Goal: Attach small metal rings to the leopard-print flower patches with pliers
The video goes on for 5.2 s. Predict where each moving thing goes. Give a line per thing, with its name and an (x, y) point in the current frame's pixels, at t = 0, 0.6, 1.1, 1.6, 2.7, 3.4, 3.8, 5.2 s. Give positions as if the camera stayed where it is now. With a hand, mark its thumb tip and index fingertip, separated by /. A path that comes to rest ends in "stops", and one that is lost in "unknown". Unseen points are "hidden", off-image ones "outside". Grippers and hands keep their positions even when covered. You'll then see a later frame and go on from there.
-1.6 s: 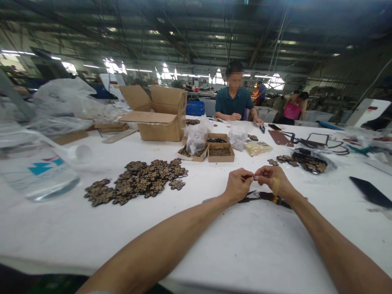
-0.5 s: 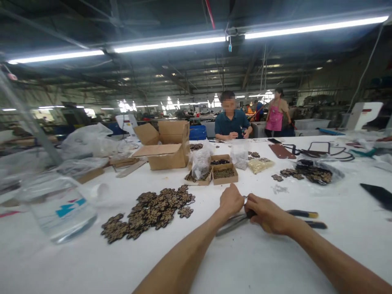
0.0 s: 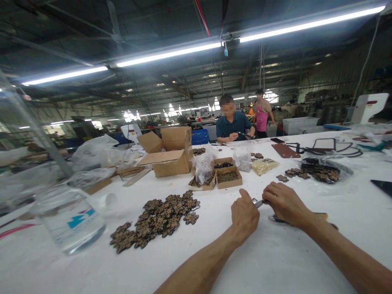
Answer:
grey needle-nose pliers: (260, 203) (260, 192) (261, 199) (253, 211) (255, 211) (268, 194) (278, 190) (279, 186)
left hand: (251, 200)/(248, 195) (246, 191)/(244, 192) (240, 185)/(237, 186) (239, 183)/(237, 184) (243, 184)/(241, 184) (256, 191)/(253, 185) (287, 244)/(269, 192) (279, 220)/(265, 193)
right hand: (269, 198)/(264, 199) (252, 201)/(253, 206) (261, 201)/(251, 204) (260, 226)/(245, 214) (261, 226)/(246, 214) (263, 200)/(258, 192) (268, 196)/(268, 187) (272, 193)/(273, 185)

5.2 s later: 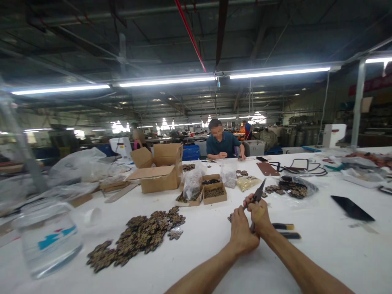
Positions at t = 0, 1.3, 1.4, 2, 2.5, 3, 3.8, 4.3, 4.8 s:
grey needle-nose pliers: (256, 200) (268, 197) (268, 196) (261, 197) (220, 195) (216, 203) stops
left hand: (255, 231)/(245, 207) (262, 213)/(255, 205) (263, 213)/(256, 205) (265, 233)/(251, 209) (226, 219)/(226, 203) (214, 232)/(224, 219) (216, 236)/(228, 223) stops
right hand: (248, 206)/(250, 199) (254, 197)/(260, 198) (253, 197)/(260, 198) (256, 191)/(257, 200) (248, 202)/(249, 198) (233, 224)/(236, 219) (239, 230)/(238, 221) (241, 226)/(237, 219) (241, 227)/(237, 217)

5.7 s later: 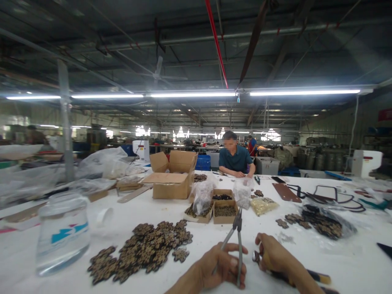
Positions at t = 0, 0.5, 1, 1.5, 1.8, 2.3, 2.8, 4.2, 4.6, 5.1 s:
grey needle-nose pliers: (236, 229) (238, 231) (243, 237) (245, 239) (249, 238) (249, 240) (249, 240) (252, 242) (248, 255) (246, 261)
leopard-print flower patch: (257, 257) (258, 252) (281, 225) (281, 221) (281, 221) (279, 224) (278, 225) (285, 232) (284, 234) (277, 237)
left hand: (234, 267)/(246, 253) (236, 271)/(247, 256) (234, 268)/(243, 250) (234, 266)/(240, 245) (232, 267)/(240, 241) (233, 268)/(241, 244) (234, 269)/(241, 245) (234, 269)/(256, 243) (231, 273)/(251, 252) (269, 237)/(267, 231)
right hand: (267, 268)/(258, 247) (262, 262)/(260, 259) (278, 221)/(279, 221) (279, 219)/(280, 219) (279, 220)/(280, 218) (277, 223)/(278, 220) (277, 224)/(279, 221) (275, 233)/(275, 232) (279, 229)/(277, 226) (276, 237)/(273, 232)

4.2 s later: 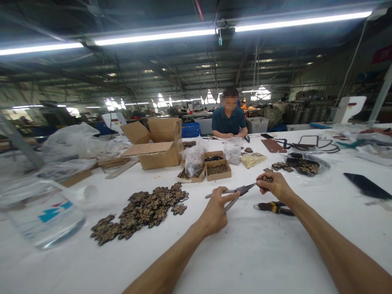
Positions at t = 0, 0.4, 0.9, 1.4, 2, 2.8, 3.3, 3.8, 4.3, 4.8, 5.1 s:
grey needle-nose pliers: (236, 193) (232, 203) (231, 208) stops
leopard-print flower patch: (266, 180) (266, 182) (257, 185) (254, 188) (253, 191) (254, 193) (252, 194) (253, 195) (249, 200) (246, 196) (243, 195)
left hand: (221, 216)/(240, 193) (218, 218)/(236, 200) (252, 186)/(249, 182) (246, 185)/(249, 188) (244, 194)/(247, 191) (247, 193)/(249, 191) (243, 191)/(249, 190) (242, 192)/(250, 190) (243, 194)/(246, 192) (246, 190)/(245, 186) (250, 190)/(248, 187)
right hand: (257, 182)/(257, 181) (261, 178)/(259, 176) (258, 185)/(255, 182) (254, 186)/(252, 184) (250, 189)/(248, 186) (250, 190)/(249, 187) (249, 191)/(249, 187) (250, 191)/(249, 188) (250, 195)/(248, 196) (248, 191)/(249, 193) (249, 185)/(250, 188)

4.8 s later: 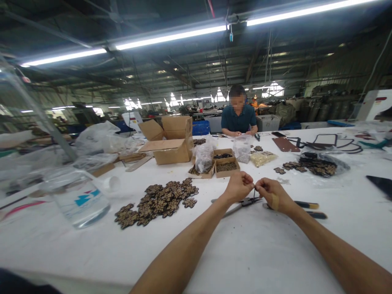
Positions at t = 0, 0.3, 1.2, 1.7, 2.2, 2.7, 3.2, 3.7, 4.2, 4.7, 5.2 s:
small metal ring: hidden hidden hidden hidden hidden hidden hidden hidden (267, 185) (260, 190) (261, 190)
left hand: (255, 187)/(253, 183) (258, 187)/(256, 184) (258, 192)/(254, 189) (256, 188)/(255, 189) (255, 185)/(253, 185) (254, 185)/(253, 185) (253, 188)/(252, 188) (252, 188)/(251, 188) (256, 190)/(255, 189) (259, 193)/(255, 192) (261, 195)/(257, 194)
right hand: (256, 188)/(257, 190) (257, 182)/(258, 185) (261, 192)/(263, 194) (260, 188)/(259, 189) (291, 182)/(288, 179) (293, 182)/(290, 180) (290, 184)/(290, 183) (290, 186)/(291, 187) (268, 183)/(269, 182) (262, 190)/(264, 188) (262, 191)/(264, 190)

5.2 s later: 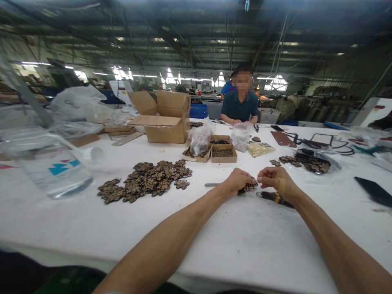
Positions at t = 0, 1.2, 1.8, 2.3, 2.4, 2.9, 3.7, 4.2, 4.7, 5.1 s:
yellow and black pliers: (279, 198) (279, 198) (279, 198) (279, 198) (279, 198) (275, 199) (270, 160) (261, 169) stops
leopard-print flower patch: (249, 186) (246, 184) (246, 183) (231, 172) (230, 171) (231, 176) (234, 178) (240, 179) stops
small metal ring: (257, 180) (255, 176) (254, 175) hidden hidden hidden hidden (248, 175) stops
left hand: (257, 184)/(253, 183) (254, 178)/(253, 177) (252, 177)/(252, 177) (237, 167)/(234, 168) (234, 165)/(231, 167) (235, 169)/(235, 169) (238, 174)/(237, 174) (245, 175)/(245, 176) stops
right hand: (259, 180)/(260, 179) (258, 177)/(257, 178) (258, 174)/(257, 176) (241, 195)/(237, 186) (239, 195)/(234, 188) (268, 205)/(268, 190) (256, 166)/(259, 169) (252, 173)/(253, 173) stops

